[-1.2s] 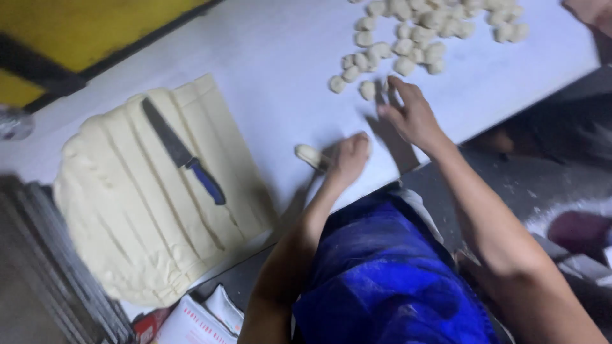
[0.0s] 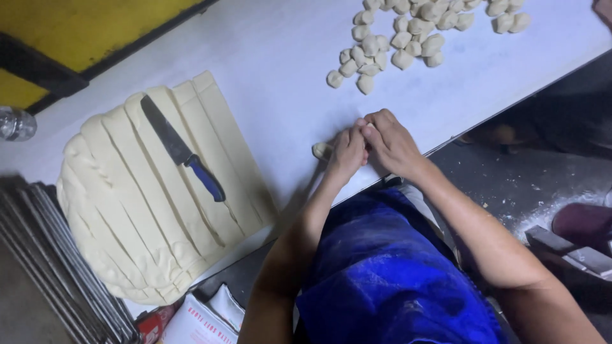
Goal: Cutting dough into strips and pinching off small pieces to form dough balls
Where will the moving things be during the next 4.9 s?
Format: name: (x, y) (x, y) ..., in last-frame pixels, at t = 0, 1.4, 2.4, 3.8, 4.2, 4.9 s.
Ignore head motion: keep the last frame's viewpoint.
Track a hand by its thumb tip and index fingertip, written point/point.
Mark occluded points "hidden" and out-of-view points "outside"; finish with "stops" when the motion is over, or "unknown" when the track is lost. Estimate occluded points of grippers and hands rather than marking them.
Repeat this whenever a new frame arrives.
dough strip: (333, 151) (383, 150) hidden (378, 134) (389, 143) (381, 138)
left hand: (359, 119)/(370, 143) (382, 130)/(386, 148) (387, 132)/(385, 145) (366, 114)/(376, 139) (395, 136)/(397, 151) (376, 116)/(383, 142)
right hand: (368, 126)/(363, 121) (393, 111)/(392, 124) (390, 97)/(395, 104) (373, 141)/(375, 120) (399, 104)/(399, 114) (386, 126)/(382, 124)

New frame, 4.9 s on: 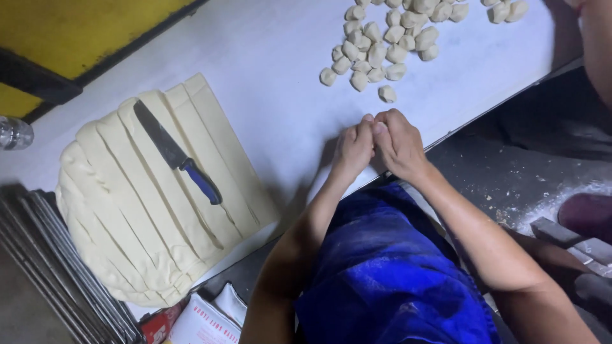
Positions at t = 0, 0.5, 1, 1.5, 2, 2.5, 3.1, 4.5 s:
dough strip: (375, 137) (369, 134) (375, 138) (381, 142) (371, 150) (370, 140) hidden hidden
small dough ball: (387, 94) (387, 94) (387, 94) (387, 94) (387, 94) (387, 94) (387, 94) (400, 66)
cluster of dough balls: (361, 59) (361, 59) (361, 59) (361, 59) (361, 59) (361, 59) (361, 59) (402, 3)
left hand: (368, 116)/(377, 142) (358, 102)/(372, 120) (375, 116)/(382, 148) (383, 145)/(386, 150) (357, 124)/(368, 124) (356, 130)/(369, 156) (352, 132)/(373, 144) (345, 41)/(328, 24)
right hand: (378, 127)/(374, 124) (379, 131)/(386, 92) (384, 125)/(380, 123) (383, 130)/(384, 131) (367, 168)/(364, 135) (361, 139)/(360, 125) (366, 135)/(361, 140) (368, 94)/(363, 68)

